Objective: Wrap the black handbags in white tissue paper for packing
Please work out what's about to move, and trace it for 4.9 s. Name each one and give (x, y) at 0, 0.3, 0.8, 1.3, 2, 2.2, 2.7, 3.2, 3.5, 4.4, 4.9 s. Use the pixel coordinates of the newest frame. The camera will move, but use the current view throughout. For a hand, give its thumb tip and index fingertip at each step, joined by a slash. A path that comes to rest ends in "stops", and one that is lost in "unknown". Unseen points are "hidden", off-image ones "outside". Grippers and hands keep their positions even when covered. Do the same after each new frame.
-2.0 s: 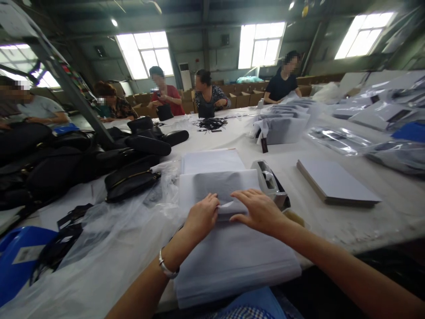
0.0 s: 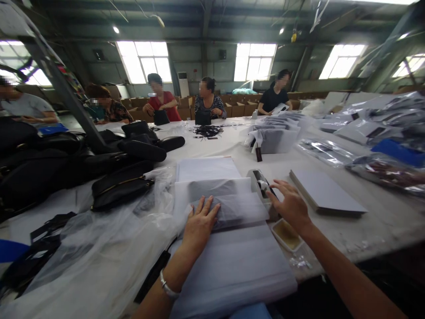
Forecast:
left hand: (213, 218)/(219, 205) (213, 218)/(219, 205) (213, 219)/(219, 206) (213, 218)/(219, 206) (212, 217)/(219, 205) (212, 217)/(219, 205) (212, 217)/(219, 206) (212, 218)/(219, 205) (212, 217)/(219, 205) (194, 207)/(200, 193) (191, 207)/(192, 189)
right hand: (268, 192)/(268, 187) (271, 195)/(268, 198) (282, 213)/(279, 214) (296, 212)/(286, 210) (230, 201)/(234, 198) (230, 200)/(233, 195) (264, 186)/(265, 185) (278, 196)/(276, 197) (278, 213)/(275, 217) (239, 208)/(242, 210) (198, 205)/(203, 202)

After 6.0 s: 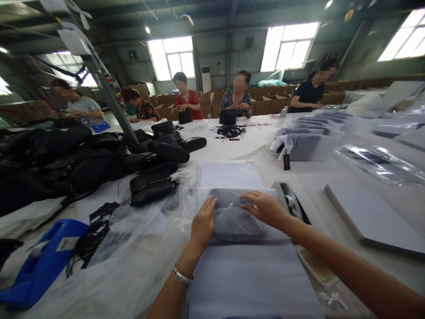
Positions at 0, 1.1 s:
black handbag: (236, 215) (237, 178)
white tissue paper sheet: (239, 215) (235, 175)
left hand: (212, 210)/(218, 197) (212, 177)/(204, 172)
right hand: (242, 205)/(240, 198) (249, 175)/(250, 158)

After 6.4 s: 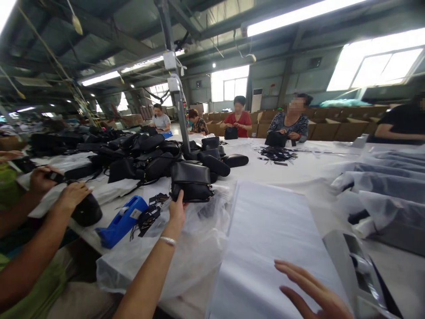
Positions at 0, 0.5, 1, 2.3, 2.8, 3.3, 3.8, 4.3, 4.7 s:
black handbag: (191, 182) (243, 203) (283, 213) (289, 236) (282, 241) stops
left hand: (183, 191)/(182, 191) (230, 233)/(223, 220) (237, 219)/(236, 206) (244, 255)/(246, 232) (235, 248)/(238, 235) (277, 263)/(282, 240) (275, 262)/(280, 241) (273, 263)/(281, 241) (268, 263)/(281, 240)
right hand: (277, 282)/(271, 255) (249, 233)/(257, 212) (303, 228)/(290, 220) (292, 250)/(291, 244) (282, 257)/(281, 254) outside/(375, 313) outside outside (329, 236)/(330, 239)

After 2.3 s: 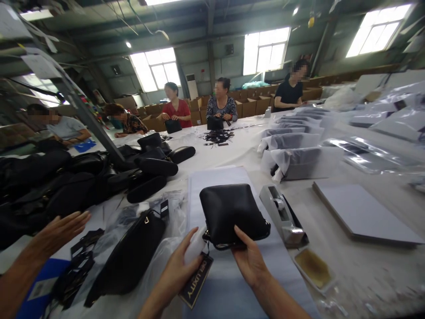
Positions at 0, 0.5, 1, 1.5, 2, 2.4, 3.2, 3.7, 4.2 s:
black handbag: (232, 214) (230, 220) (231, 219) (231, 219) (230, 221) (230, 221) (230, 221) (230, 222) (235, 229)
white tissue paper sheet: (236, 248) (236, 248) (236, 248) (236, 248) (236, 248) (236, 248) (222, 196) (221, 186) (233, 215)
left hand: (201, 254)/(199, 228) (194, 249)/(195, 233) (232, 239)/(231, 217) (230, 239)/(230, 218) (229, 241)/(231, 218) (226, 243)/(230, 218) unknown
right hand: (237, 225)/(237, 218) (232, 235)/(233, 230) (295, 257)/(290, 241) (312, 281)/(310, 261) (308, 274)/(306, 260) (258, 198)/(259, 200) (230, 176)/(230, 178) (235, 184)/(233, 184) (245, 219)/(233, 212)

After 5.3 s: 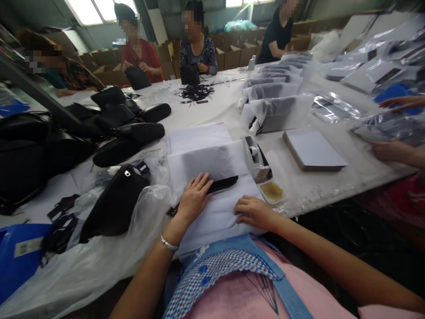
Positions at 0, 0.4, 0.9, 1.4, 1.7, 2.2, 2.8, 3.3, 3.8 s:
right hand: (236, 220)/(234, 215) (234, 207)/(234, 210) (237, 213)/(231, 205) (233, 220)/(229, 202) (256, 202)/(253, 195) (274, 197)/(268, 194) (267, 203)/(264, 193) (236, 219)/(235, 215) (236, 211)/(235, 214)

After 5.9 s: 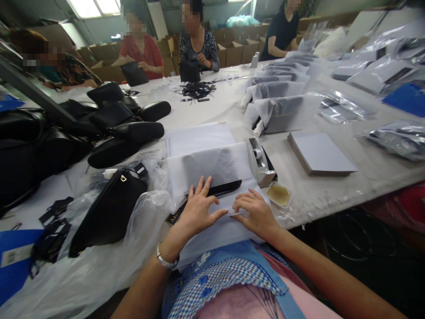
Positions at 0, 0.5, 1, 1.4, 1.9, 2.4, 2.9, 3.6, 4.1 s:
white tissue paper sheet: (216, 198) (216, 199) (216, 199) (216, 200) (214, 197) (212, 181) (212, 181) (211, 180) (209, 176)
left hand: (226, 212)/(219, 205) (218, 208)/(218, 209) (222, 211)/(218, 206) (223, 207)/(218, 202) (200, 213)/(213, 197) (188, 204)/(201, 197) (183, 215)/(188, 190) (185, 205)/(185, 195) (179, 192)/(179, 183)
right hand: (232, 214)/(236, 213) (229, 218)/(234, 211) (233, 215)/(230, 216) (233, 208)/(229, 208) (236, 210)/(229, 206) (249, 188)/(233, 183) (241, 182)/(229, 177) (243, 183)/(231, 179) (241, 180)/(230, 175)

